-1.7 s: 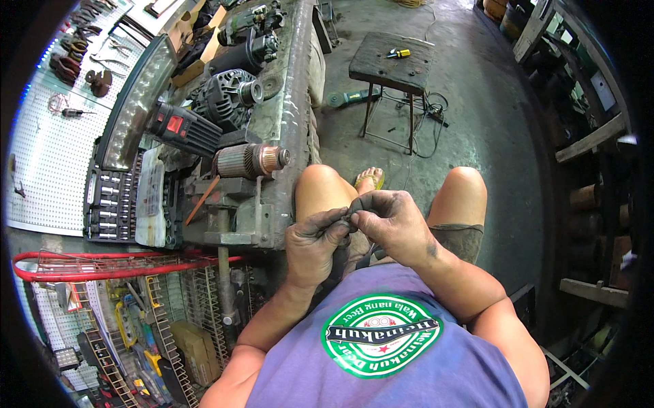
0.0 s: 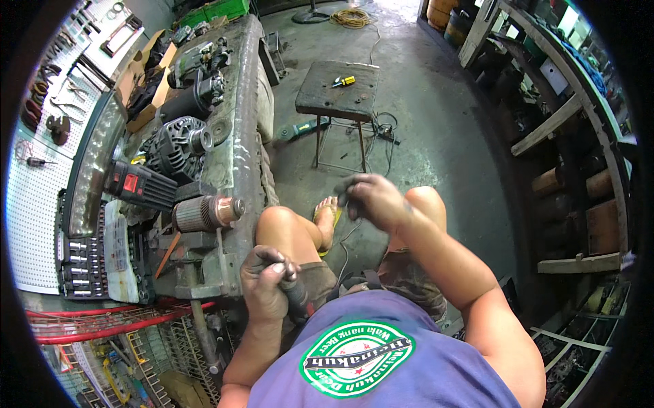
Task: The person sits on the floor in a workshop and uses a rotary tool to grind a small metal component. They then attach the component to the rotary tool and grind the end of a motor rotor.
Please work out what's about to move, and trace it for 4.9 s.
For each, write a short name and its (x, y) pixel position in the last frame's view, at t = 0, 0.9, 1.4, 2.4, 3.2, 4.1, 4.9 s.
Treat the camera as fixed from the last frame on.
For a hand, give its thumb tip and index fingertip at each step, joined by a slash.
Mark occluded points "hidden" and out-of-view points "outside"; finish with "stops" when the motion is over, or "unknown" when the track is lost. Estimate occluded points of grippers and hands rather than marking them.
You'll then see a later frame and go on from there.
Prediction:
grey and orange rotary tool: (294, 292) (283, 280) (303, 286) (316, 277) (343, 255) (344, 249) (299, 271)
left hand: (278, 265)/(279, 259) (252, 263)/(262, 255) (291, 240)/(299, 234) (299, 213)/(306, 207) (316, 95)/(314, 91) (295, 85)/(292, 81) (310, 260)/(285, 221)
right hand: (349, 192)/(338, 190) (368, 96)/(373, 97) (410, 284)/(413, 275) (329, 253)/(324, 251) (352, 249)/(347, 248) (353, 240)/(350, 239) (352, 256)/(351, 251)

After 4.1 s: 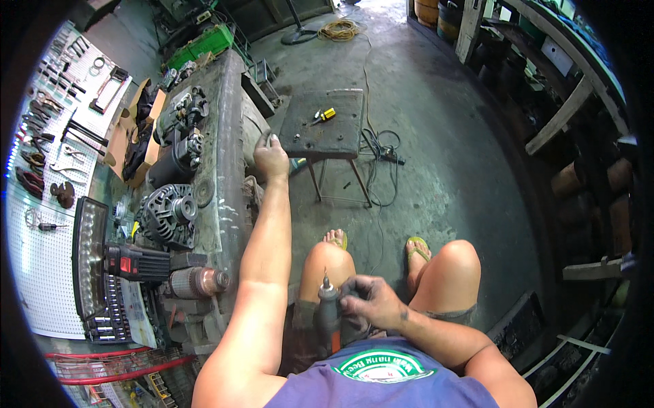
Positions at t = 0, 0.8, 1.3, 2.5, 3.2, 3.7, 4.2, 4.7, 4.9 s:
grey and orange rotary tool: (330, 314) (284, 337) (296, 346) (271, 343) stops
small brown cutting disc: hidden hidden hidden (299, 325) (325, 326) (333, 325) (341, 324) stops
left hand: (275, 132)/(272, 127) (295, 328)/(267, 293) (309, 340)/(295, 325) (296, 329)/(299, 319) (320, 331)/(322, 320) (328, 328)/(329, 321) (333, 330)/(339, 319) stops
right hand: (342, 302)/(340, 299) (341, 318)/(342, 312) (344, 332)/(343, 325) (339, 327)/(332, 324) (339, 326)/(331, 319) (342, 332)/(340, 325) (348, 330)/(345, 323) stops

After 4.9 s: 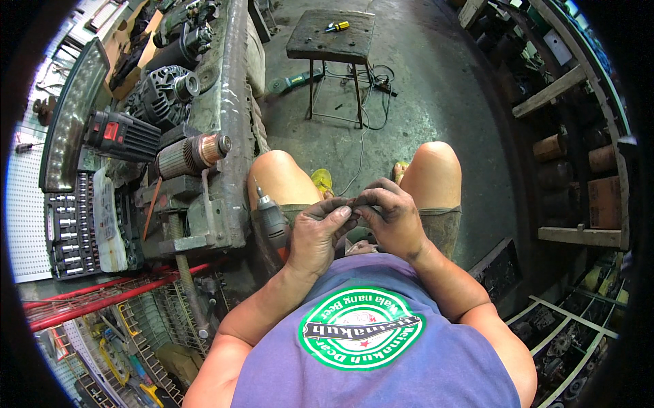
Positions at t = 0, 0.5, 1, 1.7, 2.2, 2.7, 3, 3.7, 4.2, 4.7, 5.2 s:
left hand: (343, 209)/(349, 201) (343, 208)/(347, 202) (347, 211)/(350, 199) (352, 215)/(353, 201) (353, 215)/(356, 203) (353, 217)/(355, 204) (354, 218)/(356, 204) (356, 215)/(355, 202) (359, 220)/(358, 207) stops

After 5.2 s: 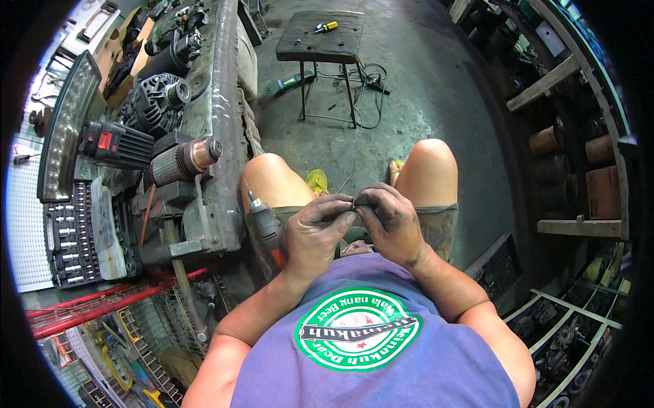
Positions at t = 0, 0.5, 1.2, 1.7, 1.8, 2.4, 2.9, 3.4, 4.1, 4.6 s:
small brown cutting disc: (354, 204) (348, 201) (351, 203) (348, 206) stops
left hand: (352, 217)/(351, 206) (348, 212)/(344, 202) (350, 216)/(346, 203) (350, 218)/(346, 206) stops
right hand: (361, 210)/(361, 201) (352, 204)/(350, 200) (355, 206)/(351, 204) (353, 203)/(347, 207) (353, 205)/(348, 207) (349, 212)/(346, 208) (351, 216)/(348, 208) (350, 210)/(345, 208) (349, 211)/(345, 210) (351, 213)/(351, 208)

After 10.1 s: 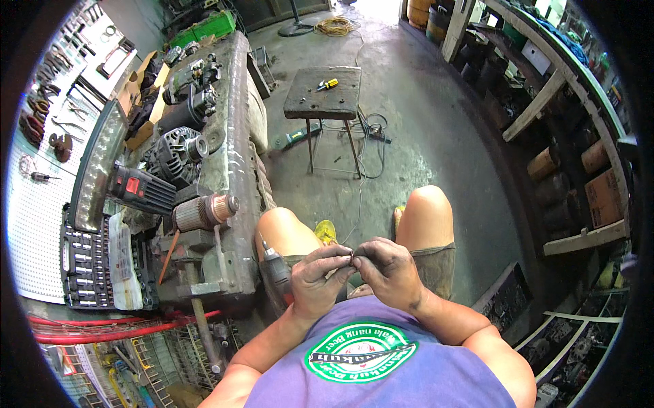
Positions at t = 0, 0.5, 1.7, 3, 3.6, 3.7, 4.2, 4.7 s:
left hand: (356, 269)/(348, 258) (355, 270)/(348, 258) (354, 268)/(346, 257) (352, 269)/(347, 254) (342, 265)/(351, 255) (342, 262)/(351, 251) (287, 181)/(283, 156) (297, 269)/(253, 249)
right hand: (357, 262)/(357, 254) (357, 259)/(357, 255) (358, 258)/(359, 252) (357, 259)/(355, 250) (358, 264)/(357, 256) (360, 263)/(359, 256) (373, 199)/(370, 196) (360, 104)/(361, 101)

